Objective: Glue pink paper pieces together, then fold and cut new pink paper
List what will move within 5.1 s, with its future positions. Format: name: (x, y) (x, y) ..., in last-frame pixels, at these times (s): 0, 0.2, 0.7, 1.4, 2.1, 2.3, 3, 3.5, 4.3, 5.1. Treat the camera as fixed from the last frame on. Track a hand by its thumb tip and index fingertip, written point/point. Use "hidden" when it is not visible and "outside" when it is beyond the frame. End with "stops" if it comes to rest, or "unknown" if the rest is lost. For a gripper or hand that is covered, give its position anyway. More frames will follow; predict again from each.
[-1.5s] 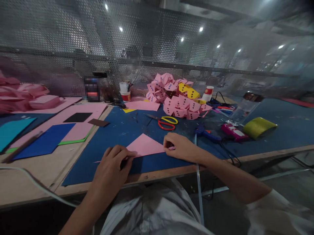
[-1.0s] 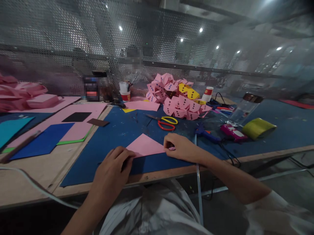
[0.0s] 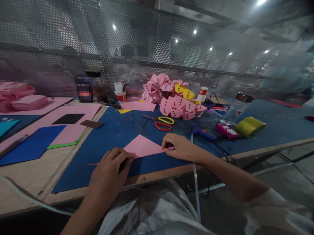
left hand: (132, 156)/(134, 157) (136, 155)/(134, 158) (137, 154)/(137, 156) (138, 154)/(139, 155) (139, 154)/(138, 155) (139, 154)/(138, 155) (140, 154)/(141, 154) (135, 156)/(136, 156) (125, 158)/(125, 160) (119, 161)/(120, 161)
right hand: (166, 150)/(165, 150) (163, 149)/(162, 150) (146, 153)/(146, 152) (159, 152)/(157, 152) (174, 148)/(173, 149) (177, 147)/(176, 148) (156, 154)/(154, 154) stops

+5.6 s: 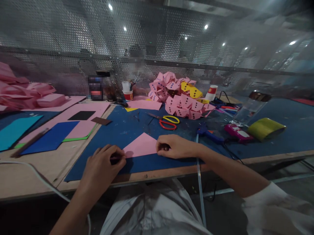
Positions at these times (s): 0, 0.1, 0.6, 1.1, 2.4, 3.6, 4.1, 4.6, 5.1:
left hand: (122, 156)/(123, 157) (122, 156)/(123, 157) (122, 156)/(121, 157) (121, 157)/(120, 157) (108, 158)/(108, 159) (113, 156)/(112, 156) (99, 158)/(102, 155) (127, 154)/(129, 155) (127, 153)/(129, 156)
right hand: (161, 153)/(159, 153) (161, 153)/(159, 153) (161, 153)/(159, 153) (161, 153)/(159, 153) (161, 153)/(159, 153) (161, 153)/(159, 153) (161, 153)/(159, 153) (159, 153)/(158, 153) (153, 155)/(155, 151)

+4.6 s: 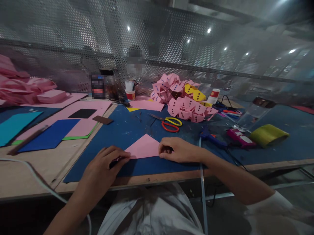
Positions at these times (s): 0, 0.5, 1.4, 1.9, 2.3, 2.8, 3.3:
left hand: (129, 156)/(130, 156) (129, 154)/(131, 157) (130, 153)/(129, 156) (140, 154)/(143, 155) (142, 154)/(143, 155) (145, 152)/(143, 155) (145, 152)/(143, 154)
right hand: (162, 156)/(161, 155) (155, 158)/(157, 154) (158, 153)/(161, 151) (157, 152)/(155, 153) (153, 153)/(151, 153) (171, 151)/(169, 150) (171, 150)/(170, 150)

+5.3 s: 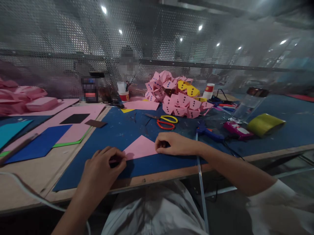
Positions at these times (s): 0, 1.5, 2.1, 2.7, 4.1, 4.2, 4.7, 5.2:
pink folded paper triangle: (141, 148) (137, 149) (134, 149) stops
left hand: (125, 158)/(125, 159) (114, 159)/(110, 162) (109, 159)/(106, 162) (109, 159)/(106, 162) (92, 160)/(94, 158) (90, 162)/(93, 157) (91, 162)/(95, 157) (116, 157)/(110, 158)

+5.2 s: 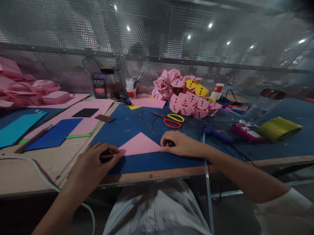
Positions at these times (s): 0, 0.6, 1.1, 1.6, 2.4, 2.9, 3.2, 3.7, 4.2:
pink folded paper triangle: (141, 145) (141, 144) (141, 144) (141, 125) (148, 117) (150, 121) (151, 121) (149, 124) (149, 132)
left hand: (124, 151)/(118, 152) (109, 154)/(112, 151) (100, 154)/(107, 148) (112, 145)/(116, 148) (146, 121)/(144, 128) (151, 122)/(144, 131) (151, 122)/(148, 129) (146, 121)/(144, 128) (150, 123)/(148, 131)
right hand: (161, 150)/(164, 148) (162, 150)/(164, 148) (161, 150)/(164, 148) (164, 134)/(167, 135) (158, 124)/(160, 125) (161, 122)/(163, 126) (161, 121)/(164, 126) (170, 119)/(163, 112) (161, 133)/(159, 131)

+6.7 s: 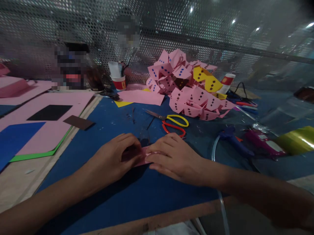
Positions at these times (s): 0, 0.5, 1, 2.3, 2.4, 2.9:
left hand: (141, 154)/(139, 154) (137, 160)/(142, 161) (137, 162)/(142, 163) (134, 156)/(133, 154) (135, 156)/(133, 155) (132, 149)/(138, 150)

